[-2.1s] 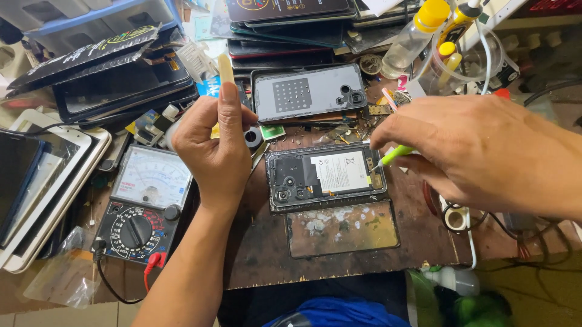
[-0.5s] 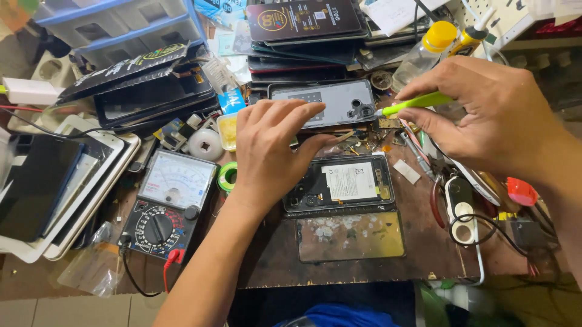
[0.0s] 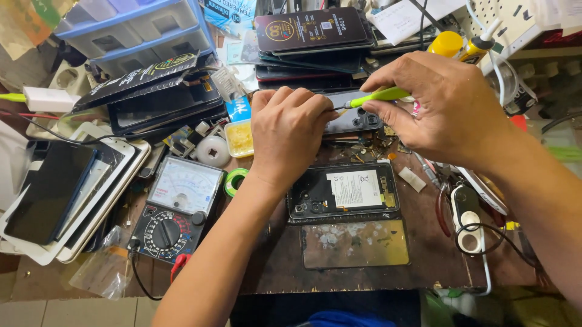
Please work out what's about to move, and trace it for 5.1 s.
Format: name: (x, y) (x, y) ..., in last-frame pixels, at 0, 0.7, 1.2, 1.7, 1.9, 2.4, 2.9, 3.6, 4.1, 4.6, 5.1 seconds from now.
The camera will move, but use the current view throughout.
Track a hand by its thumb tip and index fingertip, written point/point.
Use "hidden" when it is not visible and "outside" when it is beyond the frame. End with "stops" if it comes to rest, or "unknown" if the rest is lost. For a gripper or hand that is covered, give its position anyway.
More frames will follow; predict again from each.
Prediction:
neon green precision screwdriver: (380, 96) (450, 147) (445, 194) (440, 195) (440, 195) (409, 201) (433, 191) (419, 196) (424, 192) (428, 191) (421, 192)
left hand: (342, 106)/(323, 113) (324, 112)/(321, 104) (346, 221)/(342, 164) (343, 218)/(328, 153) (343, 217)/(329, 154) (342, 216)/(328, 157) stops
right hand: (365, 104)/(368, 89) (431, 160)/(434, 142) (437, 203)/(432, 196) (435, 203)/(427, 195) (433, 203)/(426, 193) (422, 214)/(393, 195) (413, 213)/(414, 168) (438, 204)/(414, 198) (423, 202)/(424, 184) (416, 217)/(420, 178) (433, 208)/(416, 192)

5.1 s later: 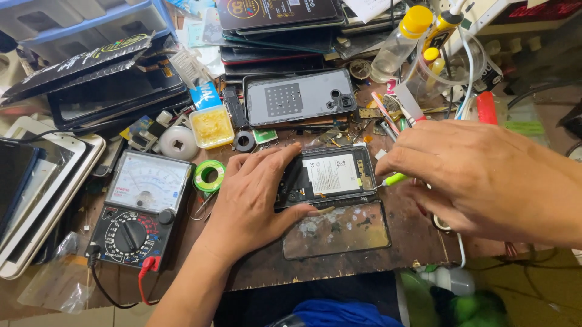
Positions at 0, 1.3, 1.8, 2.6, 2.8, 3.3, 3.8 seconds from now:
neon green precision screwdriver: (397, 178) (400, 180) (399, 179) (404, 177) (422, 166) (377, 95) (348, 88)
left hand: (318, 210)/(298, 147) (318, 211)/(297, 148) (317, 209)/(297, 147) (317, 209)/(296, 148) (317, 207)/(296, 148) (315, 135)/(296, 104) (306, 99)/(294, 98)
right hand: (408, 193)/(391, 178) (388, 197)/(392, 169) (390, 207)/(390, 170) (411, 189)/(395, 175) (418, 179)/(407, 164) (362, 108)/(366, 93) (330, 93)/(338, 83)

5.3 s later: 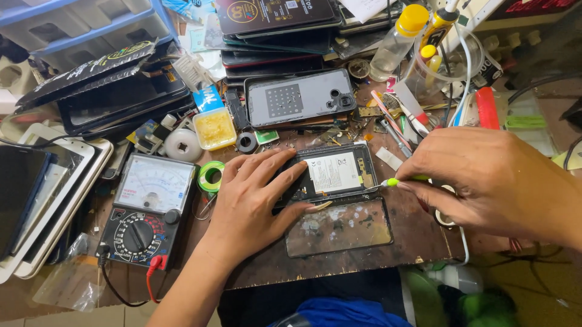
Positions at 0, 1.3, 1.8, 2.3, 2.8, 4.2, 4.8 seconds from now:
neon green precision screwdriver: (406, 180) (388, 175) (392, 173) (388, 176) (384, 179) (393, 173) (379, 93)
left hand: (315, 204)/(304, 165) (316, 204)/(304, 165) (315, 204)/(304, 165) (315, 203)/(304, 164) (315, 204)/(304, 165) (317, 203)/(304, 165) (308, 133)/(292, 108)
right hand: (404, 190)/(404, 186) (393, 182)/(386, 176) (382, 184)/(389, 168) (382, 204)/(378, 167) (388, 192)/(379, 176) (395, 179)/(389, 175) (363, 106)/(368, 90)

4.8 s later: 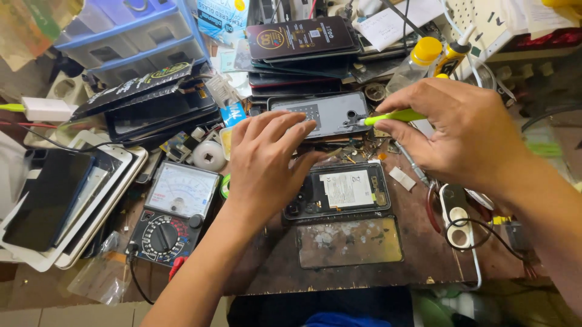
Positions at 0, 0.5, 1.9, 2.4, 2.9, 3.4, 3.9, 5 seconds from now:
neon green precision screwdriver: (393, 116) (366, 111) (379, 180) (376, 173) (382, 172) (416, 176) (382, 184) (370, 172)
opened black smartphone with white battery label: (335, 190) (335, 190) (340, 189) (338, 187) (339, 189) (366, 183) (322, 159) (342, 189)
left hand: (324, 150)/(311, 126) (325, 117)/(314, 121) unknown
right hand: (377, 127)/(383, 113) (350, 117)/(356, 105) (371, 215)/(375, 164) (369, 216)/(367, 160) (367, 220)/(377, 161) (387, 193)/(392, 161) (343, 230)/(361, 139) (364, 216)/(351, 151)

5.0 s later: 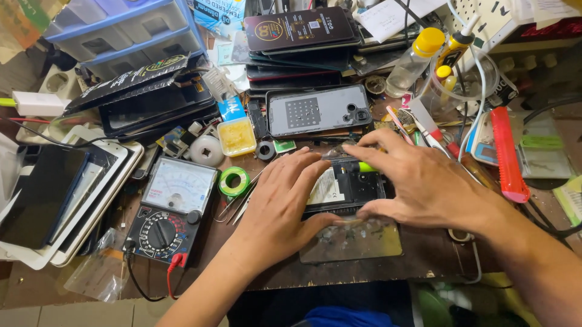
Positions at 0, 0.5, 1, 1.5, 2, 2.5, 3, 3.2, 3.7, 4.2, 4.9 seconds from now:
neon green precision screwdriver: (367, 167) (443, 122) (413, 120) (412, 142) (411, 143) (408, 144) (410, 147) (409, 147) (403, 149) stops
right hand: (361, 211)/(348, 145) (430, 126)/(407, 117) (399, 127)/(433, 91) (395, 147)/(419, 119) (395, 148)/(420, 119) (388, 156)/(426, 117) (391, 158)/(425, 134) (390, 157)/(414, 134) (403, 145)/(404, 128) (412, 146)/(403, 135) (409, 147)/(403, 129)

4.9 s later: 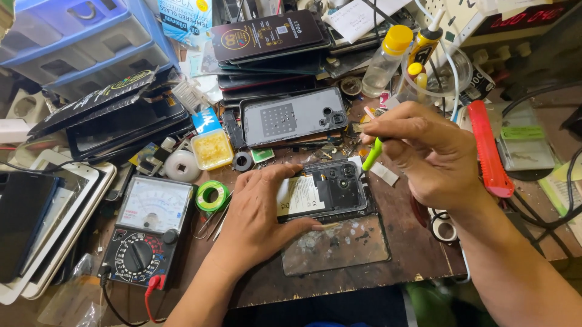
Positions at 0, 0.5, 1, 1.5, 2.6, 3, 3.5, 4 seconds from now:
left hand: (321, 227)/(297, 170) (323, 226)/(299, 170) (324, 227)/(300, 170) (316, 219)/(294, 173) (209, 123)/(218, 142) (216, 123)/(223, 143) (223, 122)/(226, 141) (223, 121)/(226, 141)
right hand: (378, 151)/(370, 132) (376, 165)/(375, 142) (380, 147)/(369, 127) (377, 161)/(374, 137) (377, 150)/(370, 131) (379, 148)/(368, 125) (368, 164)/(364, 140) (377, 146)/(364, 123)

